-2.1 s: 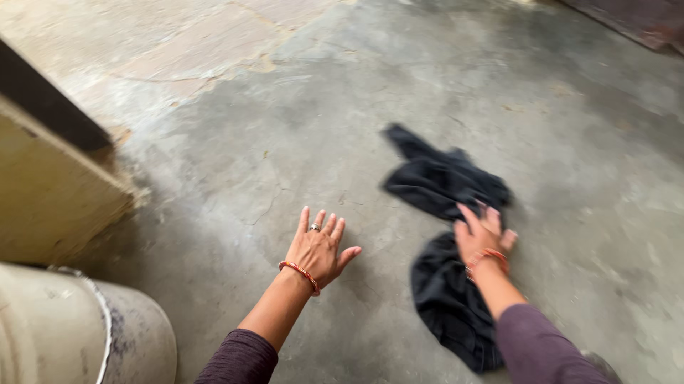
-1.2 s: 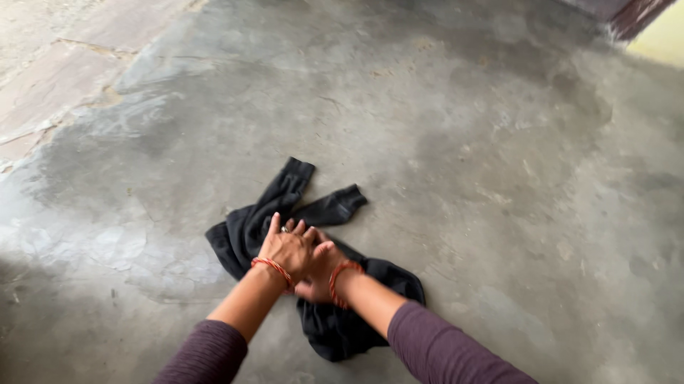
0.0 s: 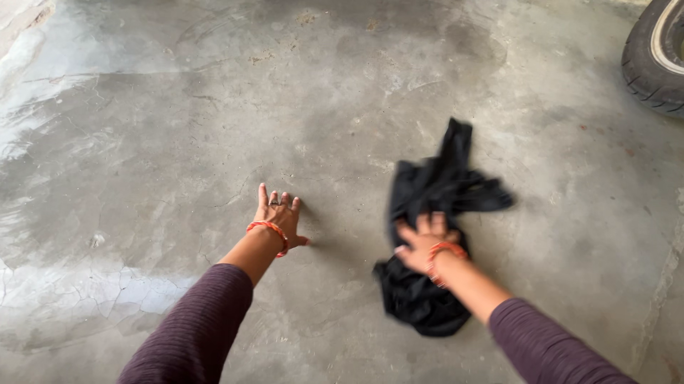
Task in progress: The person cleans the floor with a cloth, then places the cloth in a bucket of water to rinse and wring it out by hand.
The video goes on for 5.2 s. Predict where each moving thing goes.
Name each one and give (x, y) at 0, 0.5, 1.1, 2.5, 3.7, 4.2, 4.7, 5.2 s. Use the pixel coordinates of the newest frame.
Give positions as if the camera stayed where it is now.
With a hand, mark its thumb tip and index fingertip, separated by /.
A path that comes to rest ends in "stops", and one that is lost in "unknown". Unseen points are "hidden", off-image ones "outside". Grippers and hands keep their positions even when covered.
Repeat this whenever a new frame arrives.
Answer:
black cloth: (433, 211) (383, 233) (425, 196) (344, 192) (375, 191) (365, 219) (338, 218) (477, 217)
left hand: (310, 244)/(297, 196) (286, 271)/(286, 220) (281, 265)/(263, 219) (313, 277)/(290, 253) (362, 123)/(351, 131) (331, 193)/(309, 189) (324, 196)/(315, 177) (344, 209)/(335, 186)
right hand: (398, 252)/(400, 224) (322, 242)/(322, 214) (394, 214)/(402, 200) (360, 204)/(365, 186) (382, 160)/(389, 145) (340, 219)/(366, 181) (327, 200)/(320, 180) (481, 196)/(492, 173)

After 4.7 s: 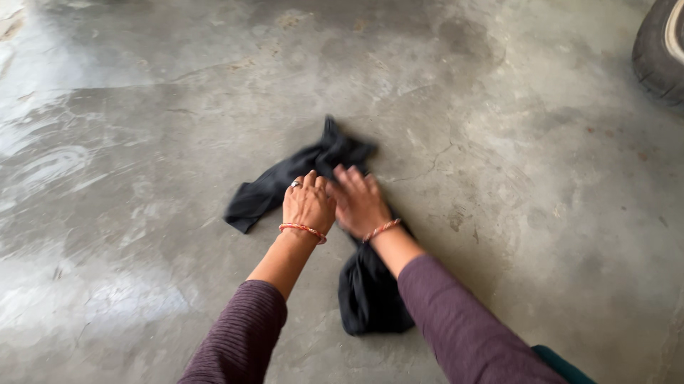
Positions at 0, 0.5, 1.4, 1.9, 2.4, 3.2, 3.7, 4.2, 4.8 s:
black cloth: (347, 219) (491, 213) (542, 212) (633, 266) (626, 227) (652, 228) (628, 226) (632, 220) (539, 172)
left hand: (333, 198)/(323, 179) (353, 209)/(343, 186) (455, 190)/(461, 157) (488, 158)/(491, 96) (490, 180)/(488, 108) (485, 184)/(481, 114) (488, 186)/(487, 114) (484, 188)/(478, 134) (483, 190)/(489, 117)
right hand: (336, 202)/(327, 181) (494, 191)/(505, 166) (561, 176)/(573, 160) (666, 251)/outside (653, 166)/(673, 167) (678, 195)/outside (647, 182)/(659, 171) (657, 174)/(675, 169) (530, 146)/(527, 132)

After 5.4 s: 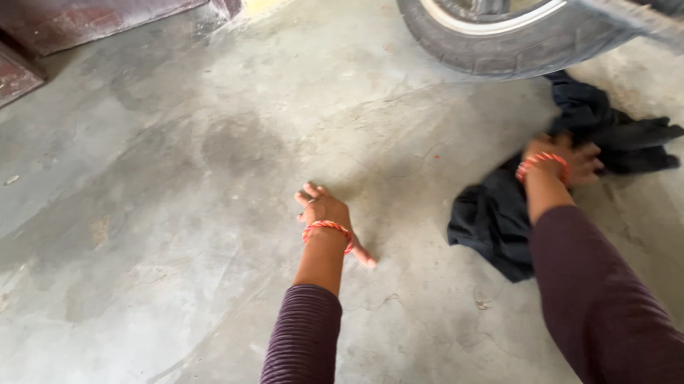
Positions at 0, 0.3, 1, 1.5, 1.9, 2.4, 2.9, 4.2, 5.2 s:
black cloth: (529, 171) (407, 157) (374, 189) (369, 287) (360, 291) (606, 294) (573, 335) (596, 274) outside
left hand: (365, 272)/(324, 197) (366, 270)/(327, 201) (372, 255)/(325, 182) (328, 283)/(306, 253) (370, 242)/(340, 225) (458, 269)/(427, 236) (434, 282)/(418, 249) (574, 276)/(544, 228) (530, 338)/(530, 292)
right hand: (546, 135)/(567, 136) (356, 132)/(360, 125) (361, 201)/(351, 176) (332, 339)/(322, 316) (359, 300)/(351, 265) (638, 275)/(649, 252) (561, 333)/(576, 298) (642, 256)/(645, 225) outside

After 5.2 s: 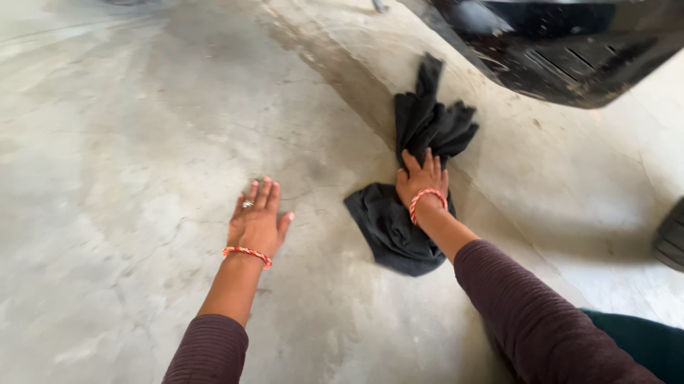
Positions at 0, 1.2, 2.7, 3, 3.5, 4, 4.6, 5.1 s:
black cloth: (411, 179) (341, 162) (371, 142) (362, 162) (181, 324) (251, 205) (299, 192) (172, 360)
left hand: (288, 212)/(271, 182) (258, 209)/(227, 192) (221, 205)/(188, 178) (211, 224)/(187, 195) (167, 212)/(133, 197) (203, 222)/(172, 199) (189, 273)/(164, 242) (107, 329)/(67, 308)
right hand: (402, 172)/(407, 151) (351, 144)/(346, 125) (384, 118)/(388, 105) (358, 166)/(362, 147) (161, 338)/(145, 327) (256, 178)/(244, 162) (292, 187)/(286, 165) outside

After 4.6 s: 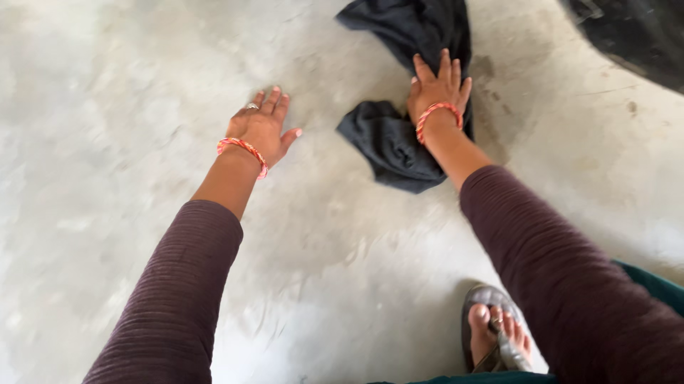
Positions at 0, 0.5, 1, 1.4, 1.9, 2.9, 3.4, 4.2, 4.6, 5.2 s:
black cloth: (419, 91) (267, 197) (146, 238) (327, 140) (402, 173) (336, 123) (378, 73) (400, 121) (445, 114) (492, 125)
left hand: (297, 130)/(282, 93) (225, 150)/(199, 121) (220, 158)/(198, 157) (256, 155)/(213, 131) (283, 185)/(242, 147) (302, 145)/(258, 84) (308, 141)/(265, 78) (347, 161)/(321, 98) (370, 156)/(358, 88) (376, 154)/(359, 108)
right hand: (415, 82)/(418, 56) (237, 247)/(215, 237) (185, 219)/(169, 210) (325, 81)/(318, 62) (407, 168)/(418, 148) (310, 134)/(298, 111) (390, 48)/(385, 30) (382, 113)/(380, 100) (460, 79)/(457, 58) (483, 124)/(491, 106)

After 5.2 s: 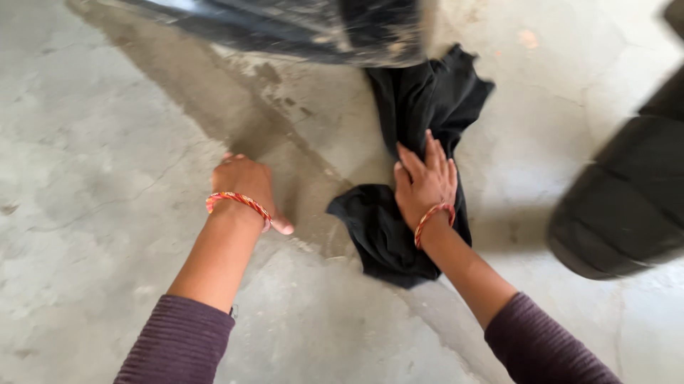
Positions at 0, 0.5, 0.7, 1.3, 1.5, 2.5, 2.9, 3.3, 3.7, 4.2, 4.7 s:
black cloth: (408, 165) (216, 283) (120, 362) (71, 361) (72, 352) outside outside outside outside hidden hidden
left hand: (285, 235)/(250, 181) (184, 275)/(129, 245) (76, 338)/(4, 342) outside outside outside outside outside outside unknown
right hand: (398, 167)/(401, 143) (177, 353)/(165, 346) outside outside (61, 361)/(35, 348) outside outside outside outside unknown

